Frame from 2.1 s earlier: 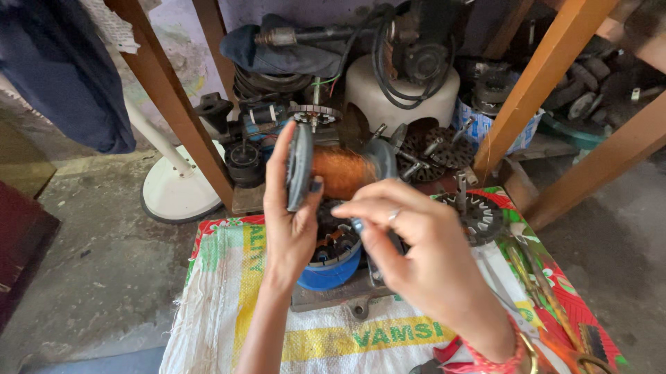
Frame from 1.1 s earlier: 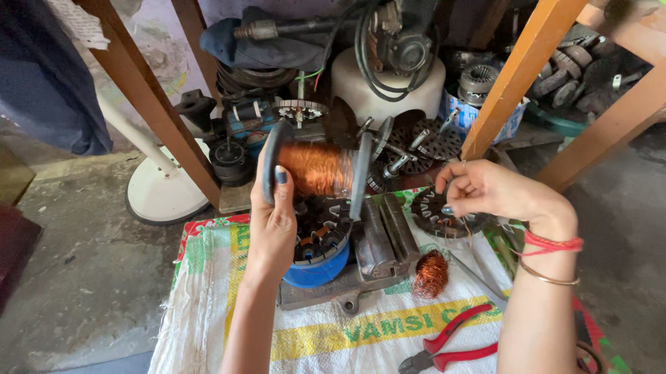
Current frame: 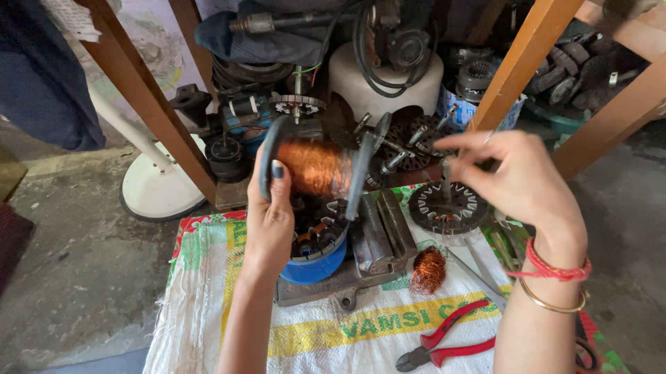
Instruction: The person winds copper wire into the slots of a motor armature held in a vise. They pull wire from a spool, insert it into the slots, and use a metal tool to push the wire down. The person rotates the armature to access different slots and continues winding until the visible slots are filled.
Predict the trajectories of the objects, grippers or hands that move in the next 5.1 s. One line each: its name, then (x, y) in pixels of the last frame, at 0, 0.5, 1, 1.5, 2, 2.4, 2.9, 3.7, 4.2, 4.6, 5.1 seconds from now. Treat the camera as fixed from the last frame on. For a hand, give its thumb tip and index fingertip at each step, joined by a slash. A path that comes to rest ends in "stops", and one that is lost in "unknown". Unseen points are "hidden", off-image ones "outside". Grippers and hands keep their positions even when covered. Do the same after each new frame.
grey spool of copper wire: (315, 169) (295, 156) (306, 180) (352, 192) (311, 157) (335, 188) (323, 166) (317, 195) (346, 185) (309, 160) (337, 194)
left hand: (281, 166)/(282, 139) (260, 171)/(284, 157) (258, 174)/(298, 163) (347, 193)/(328, 134) (284, 167)/(266, 130) (301, 185)/(309, 149) (299, 168)/(277, 122) (268, 187)/(290, 170) (323, 185)/(315, 137) (279, 173)/(285, 179) (302, 184)/(316, 153)
right hand: (450, 163)/(444, 150) (344, 228)/(330, 189) (347, 209)/(343, 214) (398, 174)/(392, 174) (349, 224)/(324, 232) (371, 185)/(370, 203) (386, 195)/(368, 208) (389, 164)/(401, 185) (416, 169)/(378, 164) (354, 236)/(315, 229) (382, 179)/(385, 197)

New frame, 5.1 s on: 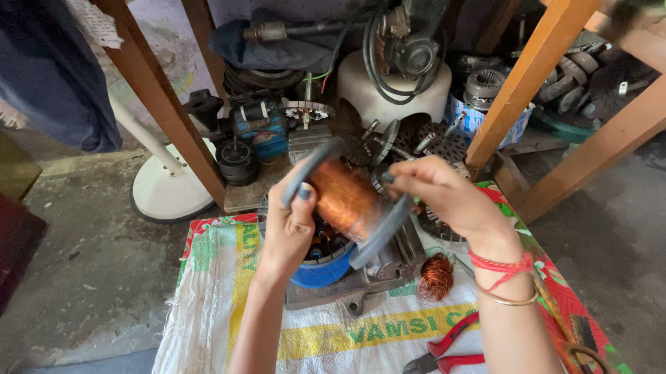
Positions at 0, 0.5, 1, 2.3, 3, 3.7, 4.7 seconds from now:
grey spool of copper wire: (346, 199) (332, 169) (310, 168) (315, 172) (343, 206) (352, 282) (347, 342)
left hand: (311, 188)/(325, 158) (307, 167)/(290, 124) (268, 189)/(285, 177) (275, 182)/(301, 177) (318, 191)/(325, 151) (370, 321)/(361, 211) (302, 228)/(301, 175)
right hand: (390, 185)/(392, 203) (408, 213)/(398, 228) (365, 219)/(350, 222) (364, 245)/(344, 263) (381, 184)/(368, 190) (400, 246)/(375, 231) (351, 305)/(336, 302)

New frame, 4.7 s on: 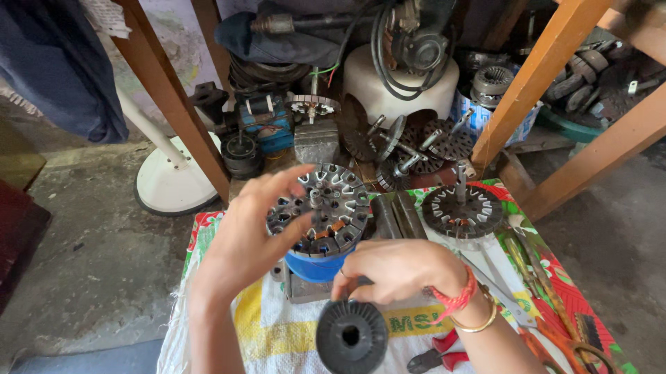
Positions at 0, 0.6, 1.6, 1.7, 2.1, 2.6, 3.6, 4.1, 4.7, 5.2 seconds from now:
grey spool of copper wire: (352, 336) (374, 330) stops
left hand: (306, 223)/(306, 169) (280, 199)/(306, 164) (291, 161)/(303, 153) stops
right hand: (353, 300)/(339, 297) (377, 236)/(372, 238) (372, 234)/(372, 234) (372, 232)/(373, 234) (379, 239)/(380, 240) (376, 254)/(373, 253) (385, 216)/(368, 210) (393, 225)/(379, 223) (398, 237)/(391, 244) (402, 217)/(399, 223)

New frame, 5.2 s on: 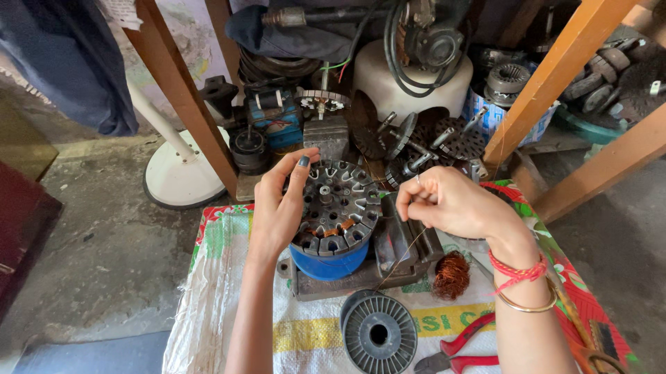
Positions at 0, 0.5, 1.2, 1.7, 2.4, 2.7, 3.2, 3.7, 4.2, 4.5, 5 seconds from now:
left hand: (302, 159)/(312, 151) (293, 156)/(312, 151) stops
right hand: (411, 216)/(407, 223) (425, 200)/(409, 193) (391, 217)/(388, 217) (402, 249)/(375, 243) (405, 223)/(384, 220) (399, 211)/(394, 203) (382, 223)/(370, 210) (401, 208)/(381, 197) (409, 217)/(391, 207) (411, 241)/(389, 243) (414, 246)/(403, 252)

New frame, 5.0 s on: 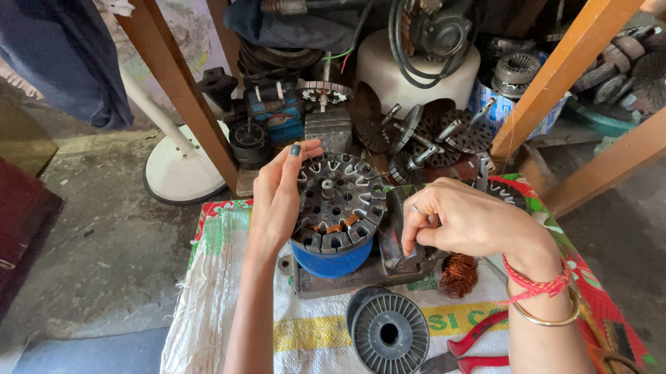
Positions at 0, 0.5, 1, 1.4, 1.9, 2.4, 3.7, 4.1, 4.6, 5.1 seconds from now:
left hand: (294, 146)/(315, 143) (295, 146)/(316, 143) (296, 147)/(316, 144) (296, 147)/(316, 144) (296, 147)/(316, 145) (296, 147)/(316, 144) (306, 180)/(316, 146) (303, 181)/(319, 146) (298, 180)/(312, 147) (286, 168)/(298, 143)
right hand: (419, 243)/(407, 248) (421, 220)/(404, 221) (382, 227)/(386, 228) (398, 213)/(393, 215) (412, 206)/(394, 200) (407, 229)/(386, 231) (375, 214)/(393, 221) (380, 212)/(393, 217) (381, 194)/(381, 202) (384, 192)/(385, 199)

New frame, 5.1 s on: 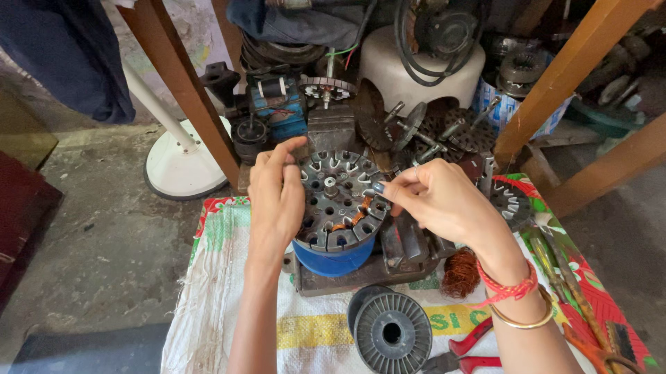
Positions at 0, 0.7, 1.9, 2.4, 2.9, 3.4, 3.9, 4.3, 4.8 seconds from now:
left hand: (288, 164)/(300, 139) (315, 164)/(311, 141) (315, 167)/(311, 142) (312, 171)/(309, 148) (315, 166)/(311, 142) (314, 167)/(311, 144) (313, 169)/(310, 145) (315, 167)/(311, 142) (316, 163)/(312, 138)
right hand: (386, 191)/(387, 197) (397, 218)/(400, 219) (427, 197)/(407, 193) (433, 210)/(427, 218) (429, 225)/(420, 234) (416, 204)/(408, 168) (389, 221)/(396, 224) (414, 210)/(401, 202) (419, 188)/(403, 184)

